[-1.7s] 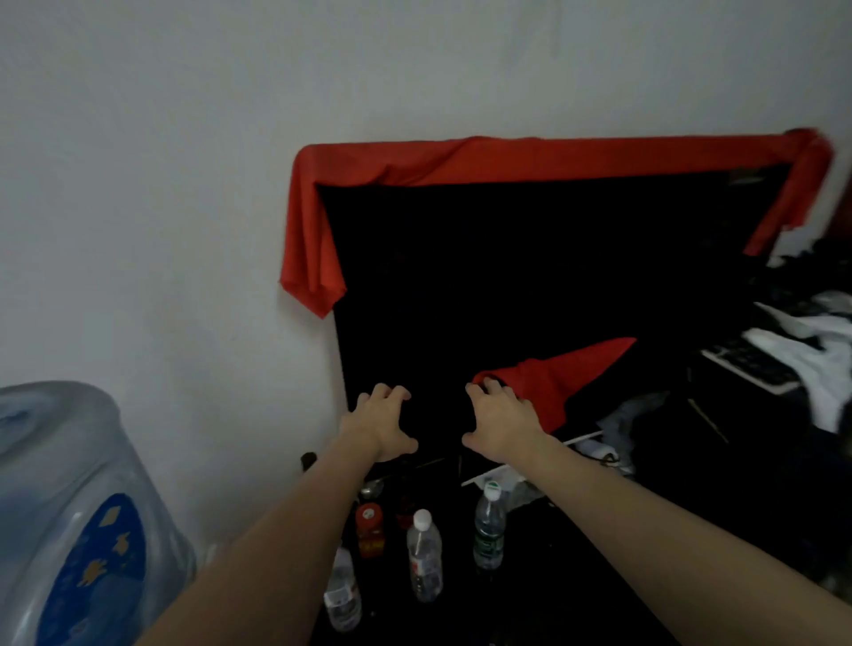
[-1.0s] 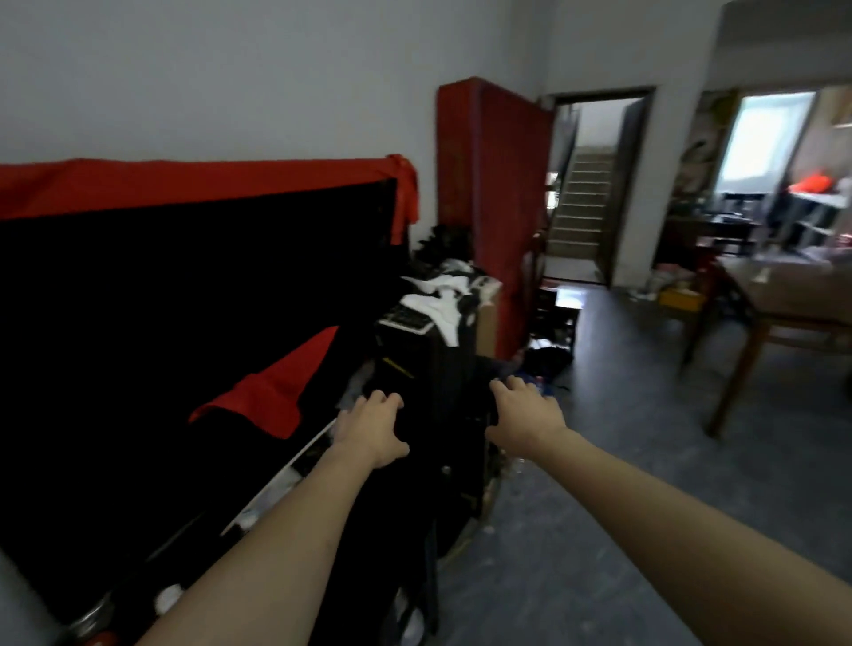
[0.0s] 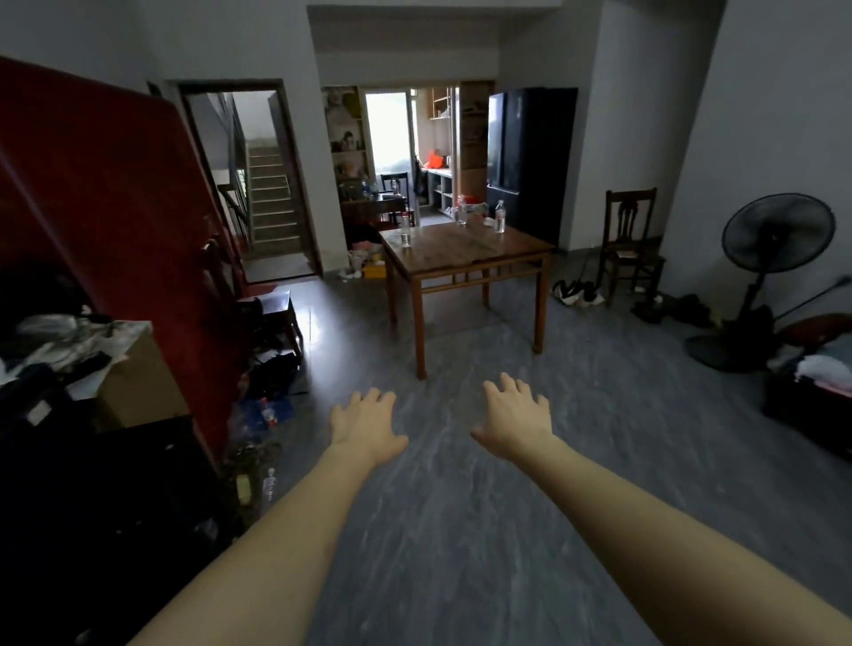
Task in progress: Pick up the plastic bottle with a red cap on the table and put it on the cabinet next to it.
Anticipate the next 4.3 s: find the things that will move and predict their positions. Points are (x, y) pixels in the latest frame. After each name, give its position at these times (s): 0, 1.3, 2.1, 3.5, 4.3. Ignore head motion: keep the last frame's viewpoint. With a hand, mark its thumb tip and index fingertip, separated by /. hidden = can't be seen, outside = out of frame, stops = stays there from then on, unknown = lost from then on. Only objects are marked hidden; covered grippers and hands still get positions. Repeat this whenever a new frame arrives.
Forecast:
left hand: (406, 434)/(391, 398) (451, 304)/(439, 288) (416, 266)/(408, 256) (385, 234)/(379, 228) (398, 227)/(396, 224)
right hand: (471, 425)/(487, 380) (474, 302)/(483, 275) (437, 266)/(444, 250) (398, 234)/(403, 228) (406, 225)/(414, 221)

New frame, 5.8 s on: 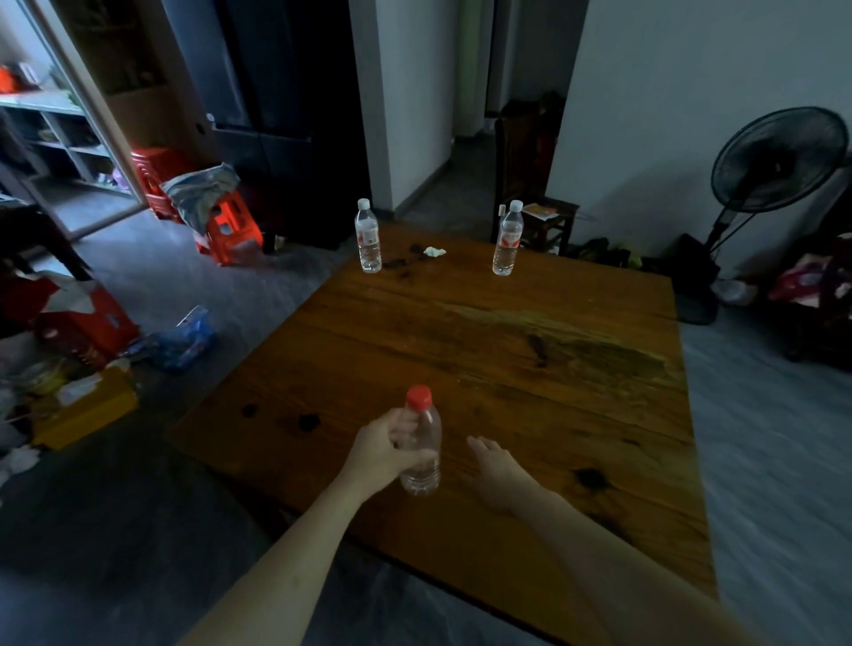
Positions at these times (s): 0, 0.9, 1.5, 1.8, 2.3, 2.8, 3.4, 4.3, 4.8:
clear plastic bottle with red cap: (421, 442) (589, 419) (767, 424) outside outside hidden hidden hidden hidden
left hand: (436, 458)/(426, 421) (616, 446)/(600, 380) (791, 460)/(803, 389) outside outside unknown
right hand: (456, 475)/(468, 432) (590, 463)/(545, 471) (711, 472)/(655, 467) (832, 528)/(751, 497) outside unknown

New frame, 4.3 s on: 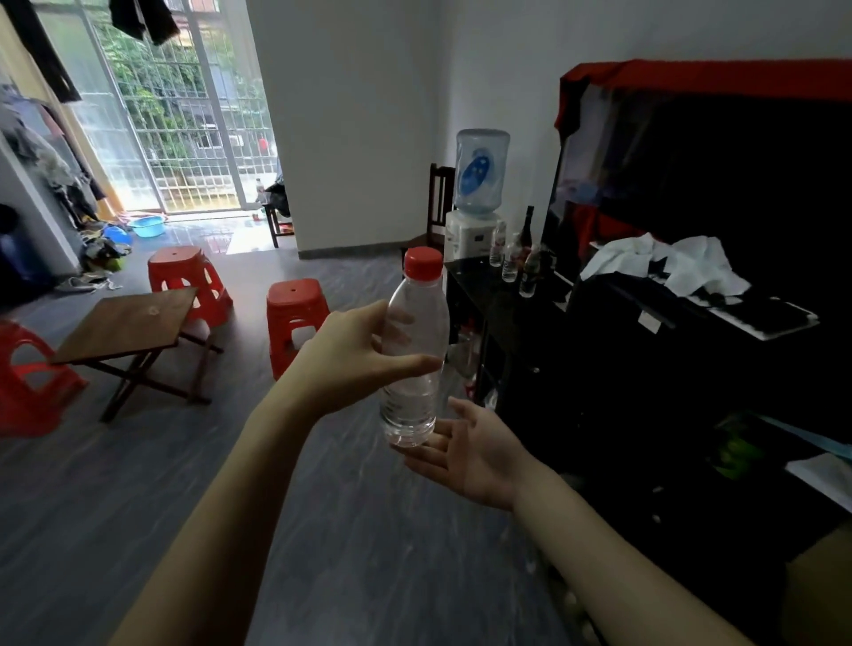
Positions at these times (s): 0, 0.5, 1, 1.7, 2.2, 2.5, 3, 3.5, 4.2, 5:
clear plastic bottle with red cap: (414, 349) (439, 247) (419, 198) (445, 188) (475, 201) (485, 220) (491, 244) (495, 253) stops
left hand: (438, 363)/(419, 317) (453, 245)/(440, 232) (426, 197)/(423, 193) (448, 190)/(450, 186) (474, 202)/(479, 203) (483, 222)/(490, 222) (488, 247)/(496, 247) (493, 255)/(500, 255) (482, 251)/(499, 247) (485, 214)/(503, 205)
right hand: (442, 403)/(400, 426) (455, 293)/(428, 312) (436, 238)/(415, 253) (462, 220)/(444, 230) (486, 232)/(469, 236) (495, 250)/(482, 253) (499, 272)/(491, 277) (501, 274)/(494, 273) (506, 255)/(503, 264) (487, 218)/(511, 209)

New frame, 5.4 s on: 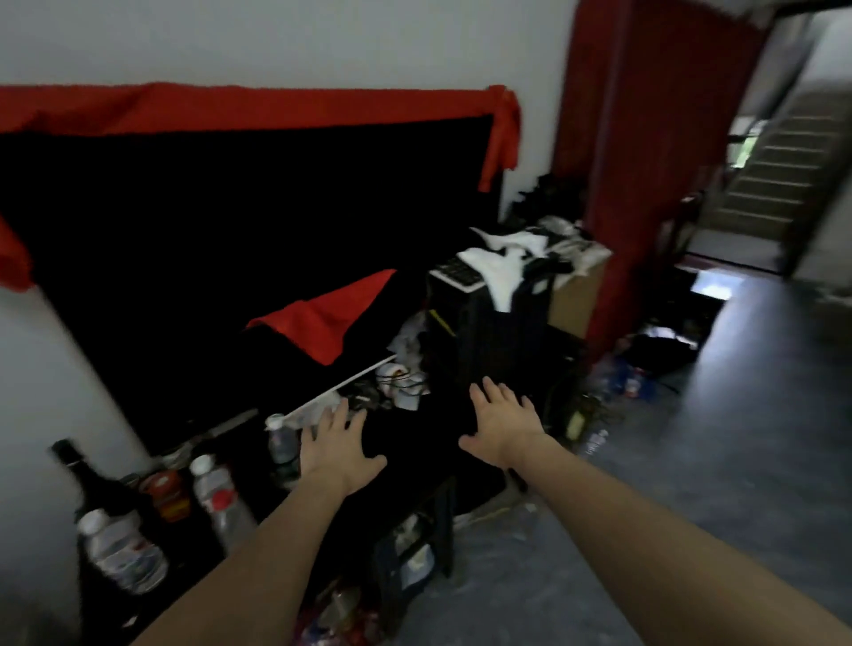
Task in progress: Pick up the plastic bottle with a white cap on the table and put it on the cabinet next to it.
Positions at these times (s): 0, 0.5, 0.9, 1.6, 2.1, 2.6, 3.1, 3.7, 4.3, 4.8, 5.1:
left hand: (386, 452)/(362, 403) (793, 471)/(755, 411) outside outside outside outside outside outside outside outside outside
right hand: (458, 435)/(473, 379) outside outside outside outside outside outside outside outside outside outside

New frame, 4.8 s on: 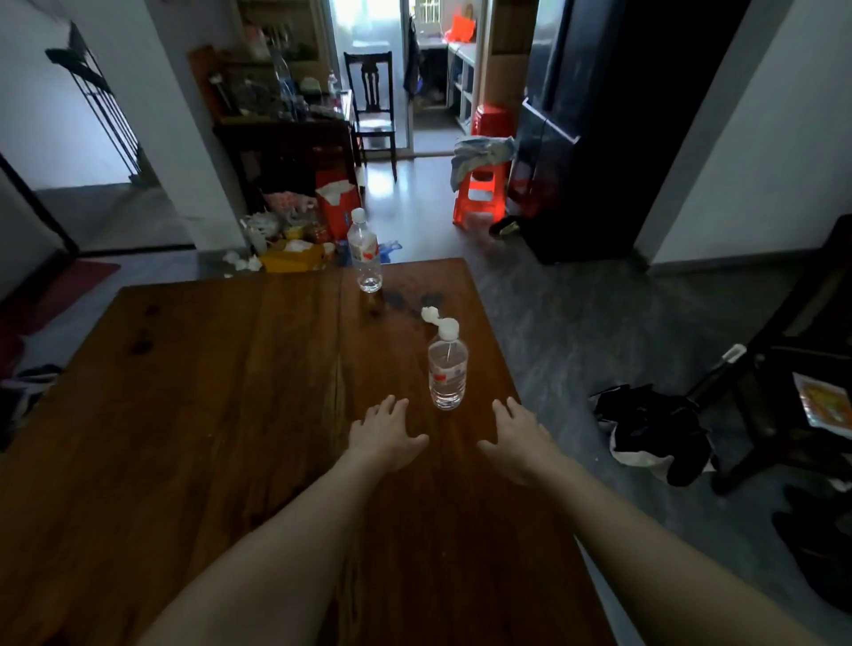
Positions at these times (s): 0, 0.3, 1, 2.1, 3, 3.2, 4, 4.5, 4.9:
clear water bottle with white cap: (447, 366) (447, 366) (444, 375) (386, 421) hidden hidden hidden hidden hidden
left hand: (428, 433)/(403, 393) (445, 411)/(416, 377) (463, 381)/(442, 357) (417, 441)/(379, 386) unknown
right hand: (477, 437)/(498, 393) (470, 414)/(489, 378) (462, 414)/(479, 388) (433, 464)/(401, 482) unknown

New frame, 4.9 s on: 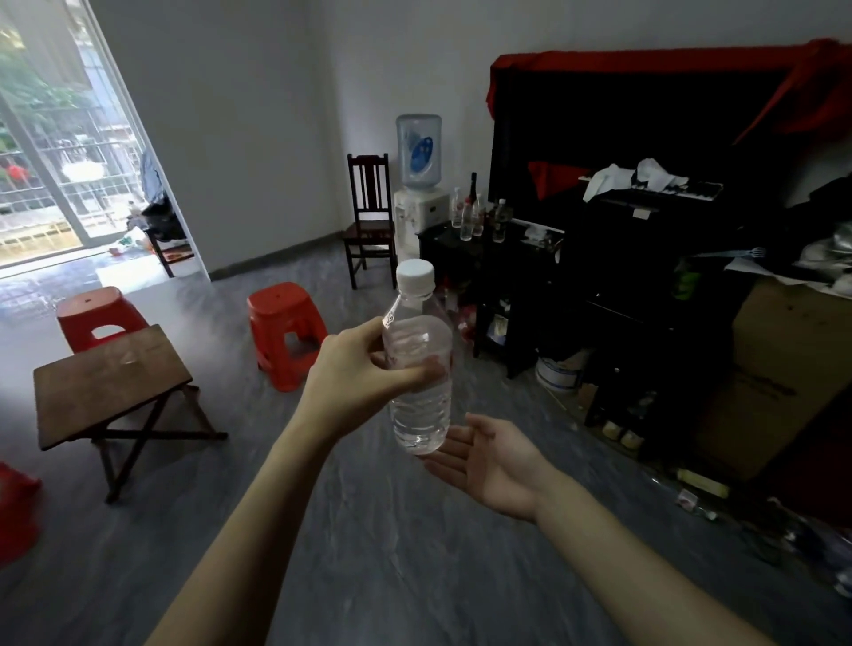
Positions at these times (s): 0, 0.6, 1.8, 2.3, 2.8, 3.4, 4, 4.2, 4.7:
clear water bottle with white cap: (418, 360) (435, 221) (410, 162) (427, 153) (437, 157) (450, 188) (455, 215) stops
left hand: (439, 369)/(424, 337) (449, 225)/(435, 217) (416, 169)/(412, 165) (432, 162)/(430, 156) (441, 166)/(442, 161) (450, 196)/(454, 196) (451, 223)/(458, 221) (451, 224)/(459, 222) (447, 206)/(453, 202)
right hand: (458, 422)/(420, 438) (452, 284)/(429, 294) (419, 199)/(410, 204) (436, 188)/(427, 195) (447, 191)/(437, 195) (454, 216)/(449, 219) (460, 226)/(456, 228) (459, 227)/(456, 229) (480, 203)/(486, 202)

